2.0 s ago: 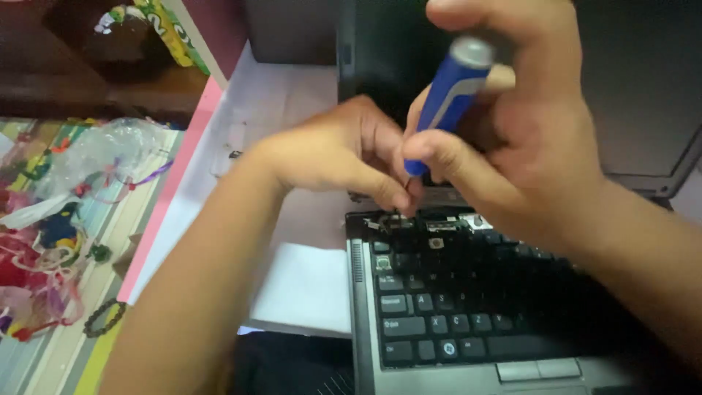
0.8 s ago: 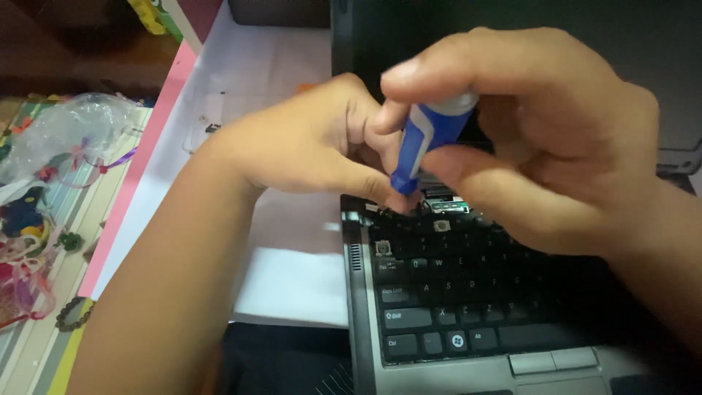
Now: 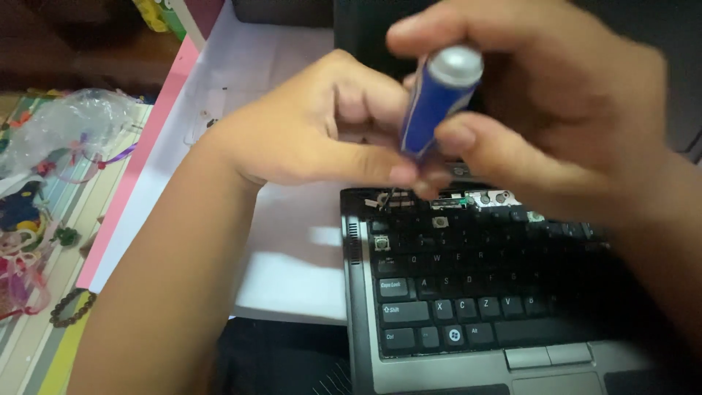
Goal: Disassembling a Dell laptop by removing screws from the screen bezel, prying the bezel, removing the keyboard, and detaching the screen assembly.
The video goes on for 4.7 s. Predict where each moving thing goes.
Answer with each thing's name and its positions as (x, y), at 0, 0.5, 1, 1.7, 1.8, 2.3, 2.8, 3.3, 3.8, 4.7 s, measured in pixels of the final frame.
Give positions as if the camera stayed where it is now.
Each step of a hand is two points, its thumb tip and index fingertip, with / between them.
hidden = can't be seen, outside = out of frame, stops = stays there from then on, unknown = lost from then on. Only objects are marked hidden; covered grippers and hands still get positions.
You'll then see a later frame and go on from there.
blue and grey screwdriver: (428, 118) (425, 114) (422, 118) (436, 123) (434, 115) (433, 115) (452, 115) (455, 128) (429, 111) (431, 117)
left hand: (410, 192)/(434, 175) (411, 172)/(444, 142) (420, 168)/(447, 141) (441, 214)/(438, 129) (438, 188)/(425, 135) (429, 188)/(468, 127) (437, 184)/(452, 153) (442, 193)/(407, 144) (434, 216)/(438, 122) (430, 215)/(415, 167)
right hand: (442, 124)/(424, 31) (453, 115)/(463, 26) (465, 106)/(457, 34) (448, 198)/(409, 60) (442, 192)/(406, 57) (469, 186)/(455, 61) (456, 175)/(463, 55) (450, 171)/(482, 52) (453, 154)/(456, 22) (444, 171)/(494, 55)

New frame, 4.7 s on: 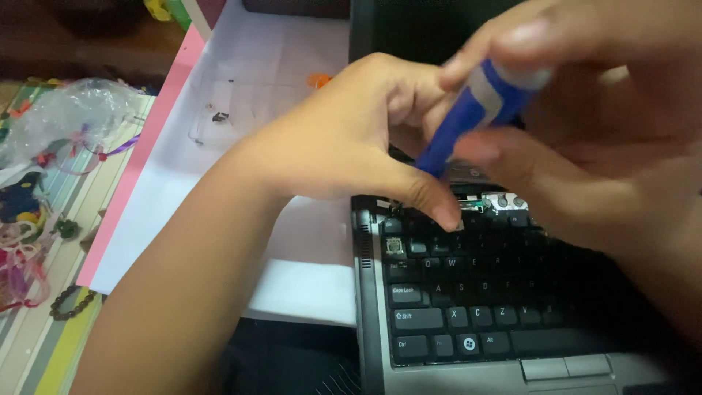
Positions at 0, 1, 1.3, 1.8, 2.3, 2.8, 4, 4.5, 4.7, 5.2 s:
blue and grey screwdriver: (465, 118) (468, 99) (457, 110) (482, 103) (497, 88) (504, 87) outside outside outside outside
left hand: (459, 225)/(444, 172) (456, 192)/(462, 166) (454, 198)/(453, 167) (459, 196)/(456, 166) (461, 185)/(474, 157) (419, 196)/(430, 176) (345, 47)/(320, 74) (666, 204)/(693, 206) (690, 161)/outside (652, 179)/outside
right hand: (475, 177)/(545, 51) (451, 141)/(446, 33) (445, 157)/(468, 32) (471, 171)/(482, 29) (474, 119)/(494, 15) (553, 46)/(524, 10) outside outside outside outside

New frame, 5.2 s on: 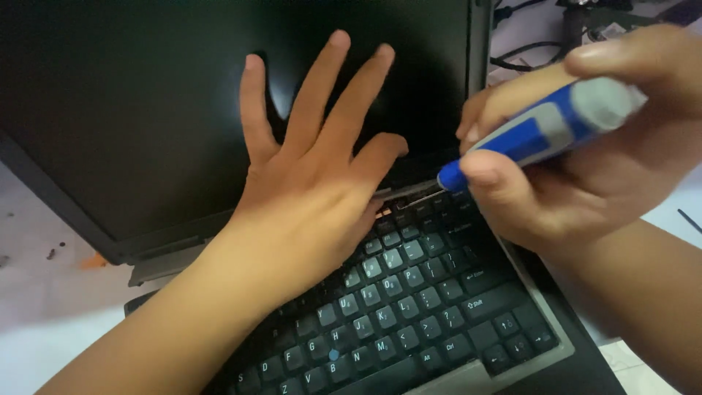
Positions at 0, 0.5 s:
blue and grey screwdriver: (510, 147) (495, 133)
left hand: (370, 192)/(392, 153) (370, 197)/(376, 187)
right hand: (464, 148)/(580, 56) (454, 142)/(564, 45)

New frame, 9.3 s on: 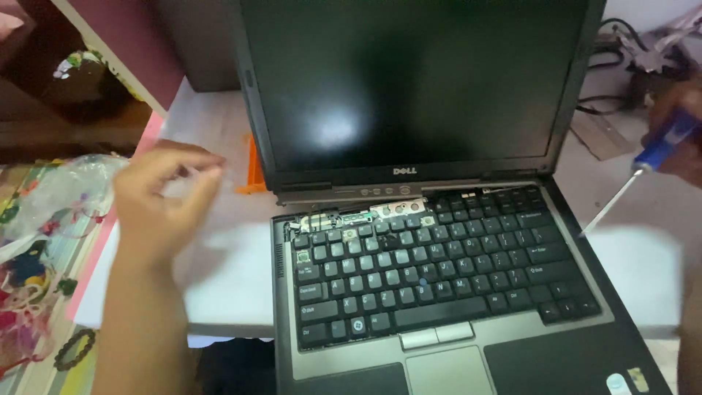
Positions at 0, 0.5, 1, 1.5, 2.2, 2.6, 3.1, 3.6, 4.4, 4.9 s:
blue and grey screwdriver: (655, 154) (597, 181) (552, 245) stops
black laptop keyboard: (433, 267) (433, 267) (433, 267) (433, 267) (433, 267) (433, 267) (433, 267) (434, 267) (439, 288) (434, 293)
left hand: (214, 170)/(221, 170) (360, 290)/(322, 227) (350, 235)/(320, 237) (346, 214)/(323, 247) (343, 214)/(328, 245) (343, 212)/(326, 243) (341, 211)/(325, 242) (338, 210)/(318, 243) (329, 239)/(326, 264) (324, 265)/(327, 264)
right hand: (680, 95)/(672, 132) (570, 131)/(594, 164) (568, 126)/(599, 131) (554, 131)/(587, 123) (528, 155)/(567, 122) (507, 203)/(482, 182) (485, 219)/(482, 196) (478, 191)/(480, 192) (522, 205)/(503, 191) (506, 228)/(501, 226)

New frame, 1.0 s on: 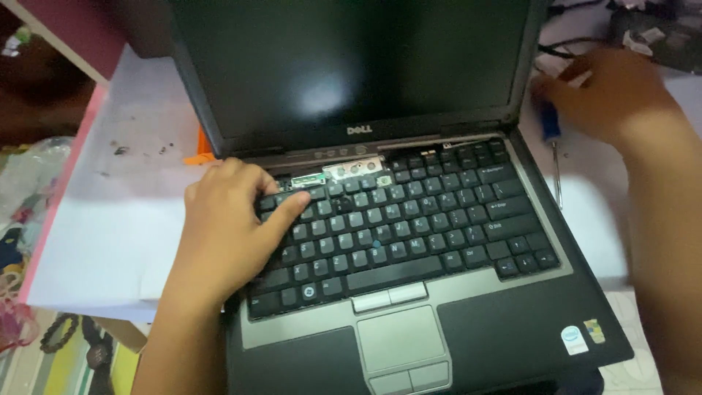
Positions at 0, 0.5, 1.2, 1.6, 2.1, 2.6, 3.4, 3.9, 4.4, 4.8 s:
black laptop keyboard: (388, 228) (388, 228) (388, 228) (388, 228) (388, 228) (392, 229) (397, 250) (393, 256) (395, 247) (380, 236)
left hand: (303, 199)/(273, 204) (296, 178)/(275, 213) (294, 178)/(281, 212) (294, 176)/(279, 210) (291, 175)/(278, 209) (290, 174)/(271, 211) (282, 205)/(282, 231) (274, 231)/(282, 232) (258, 236)/(270, 241) (253, 231)/(264, 226)
right hand: (538, 73)/(573, 78) (519, 76)/(554, 65) (493, 106)/(533, 66) (468, 158)/(443, 137) (446, 177)/(444, 153) (440, 147)/(443, 149) (484, 160)/(466, 146) (471, 186)/(467, 184) (467, 175)/(453, 158) (459, 154)/(458, 148)

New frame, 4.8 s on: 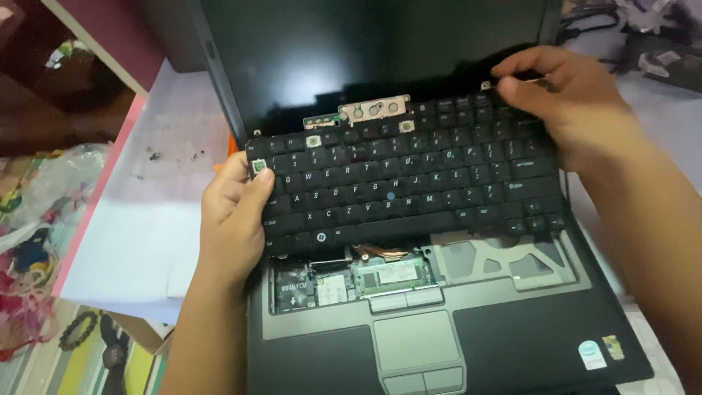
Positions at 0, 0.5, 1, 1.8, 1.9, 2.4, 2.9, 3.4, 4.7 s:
black laptop keyboard: (401, 178) (404, 174) (390, 199) (398, 201) (398, 201) (389, 195) (433, 196) outside hidden
left hand: (266, 171)/(278, 167) (258, 170)/(263, 134) (264, 175)/(267, 128) (281, 184)/(305, 174) (282, 186)/(308, 174) (278, 183)/(295, 161) (241, 174)/(244, 125) (239, 174)/(258, 142) (344, 135)/(353, 130)
right hand: (499, 84)/(499, 75) (496, 103)/(496, 73) (336, 291)/(322, 286) (321, 262)/(337, 277) (325, 259)/(339, 277) (411, 240)/(379, 172) (598, 145)/(572, 125) outside (544, 109)/(590, 113)

